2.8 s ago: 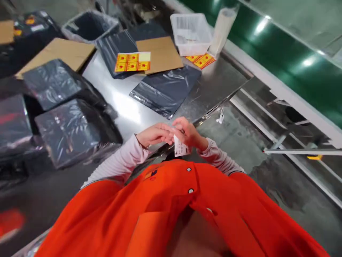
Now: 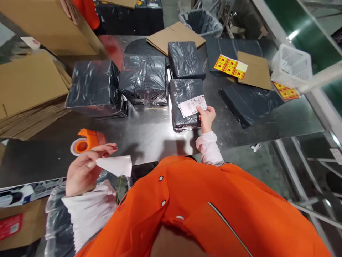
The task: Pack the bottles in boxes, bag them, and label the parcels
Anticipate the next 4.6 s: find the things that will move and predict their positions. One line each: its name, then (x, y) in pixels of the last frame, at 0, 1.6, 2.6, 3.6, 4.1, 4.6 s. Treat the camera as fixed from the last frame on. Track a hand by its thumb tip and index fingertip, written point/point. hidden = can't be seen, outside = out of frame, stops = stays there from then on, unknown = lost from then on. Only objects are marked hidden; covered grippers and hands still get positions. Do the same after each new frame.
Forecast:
white shipping label: (192, 106) (185, 112) stops
white shipping label: hidden (113, 154) (57, 171) (107, 154) (101, 147) (103, 141)
left hand: (102, 160)/(100, 165) (20, 173)/(6, 174) (43, 167)/(45, 168) (71, 159)/(84, 157) (89, 144)/(99, 134) (102, 140)/(110, 137)
right hand: (198, 106)/(205, 107) (110, 156)/(120, 149) (98, 164)/(97, 144) (99, 146)/(113, 143) (80, 141)/(97, 134) (91, 144)/(95, 132)

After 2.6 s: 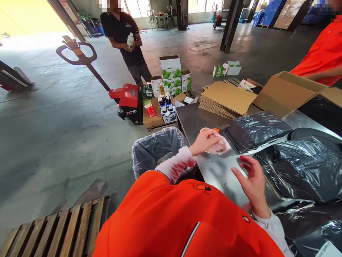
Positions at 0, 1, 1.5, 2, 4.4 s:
white shipping label: (218, 143) (233, 165) (235, 158) (238, 156) (332, 160)
left hand: (221, 138)/(218, 138) (226, 146)/(226, 151) (236, 150)/(243, 153) (239, 156)/(240, 159) (225, 165)/(217, 164)
right hand: (231, 167)/(240, 158) (240, 159)/(239, 164) (246, 151)/(246, 153) (240, 154)/(246, 151) outside

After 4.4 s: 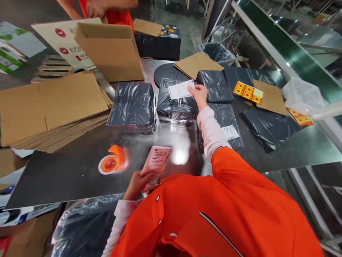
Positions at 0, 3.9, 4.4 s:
white shipping label: (181, 89) (168, 116) (168, 116)
white shipping label: (157, 161) (137, 169) (144, 174)
left hand: (156, 173)/(154, 174) (135, 185)/(133, 169) (138, 164)/(134, 176)
right hand: (187, 88)/(190, 88) (132, 166)/(139, 160) (136, 167)/(142, 160)

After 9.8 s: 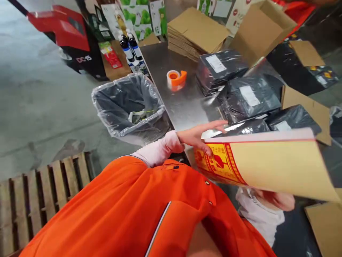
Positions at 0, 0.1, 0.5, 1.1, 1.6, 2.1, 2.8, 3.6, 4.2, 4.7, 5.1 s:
sheet of yellow fragile stickers: (262, 163) (234, 142) (167, 128) (142, 119) (138, 117) (145, 124) (160, 133) hidden hidden hidden hidden
yellow and red fragile sticker: hidden hidden hidden hidden hidden hidden hidden (265, 149) (262, 138) (264, 136) (263, 139)
left hand: (212, 160)/(225, 134) (194, 143)/(200, 140) (159, 128)/(158, 131) (140, 111)/(145, 112) (134, 106)/(138, 110) (149, 114)/(151, 116) (165, 119)/(165, 121) unknown

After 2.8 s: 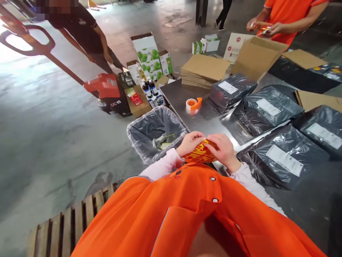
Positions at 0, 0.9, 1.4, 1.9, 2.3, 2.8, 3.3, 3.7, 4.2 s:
sheet of yellow fragile stickers: (202, 151) hidden hidden hidden hidden (216, 155) (219, 152) (208, 121) (199, 107)
yellow and red fragile sticker: hidden (312, 151) (298, 141) (299, 139) (298, 142) stops
right hand: (205, 143)/(203, 138) (314, 149)/(319, 149) (296, 142)/(313, 143) (285, 132)/(296, 131) (230, 134)/(231, 119) (223, 151)/(215, 146) (227, 146)/(222, 139) (217, 112)/(213, 111) (211, 103)/(209, 106)

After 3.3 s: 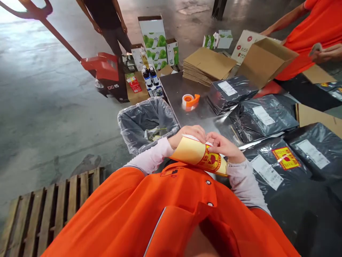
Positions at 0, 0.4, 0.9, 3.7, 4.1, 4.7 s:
sheet of yellow fragile stickers: (199, 155) (195, 120) (191, 104) (197, 77) (206, 91) (206, 106)
left hand: (200, 148)/(203, 145) (199, 113)/(201, 116) (198, 94)/(200, 101) (191, 65)/(193, 68) unknown
right hand: (208, 150)/(207, 141) (206, 113)/(203, 110) (204, 102)/(202, 105) (229, 69)/(217, 76) (226, 97)/(224, 99) (208, 93)/(209, 93)

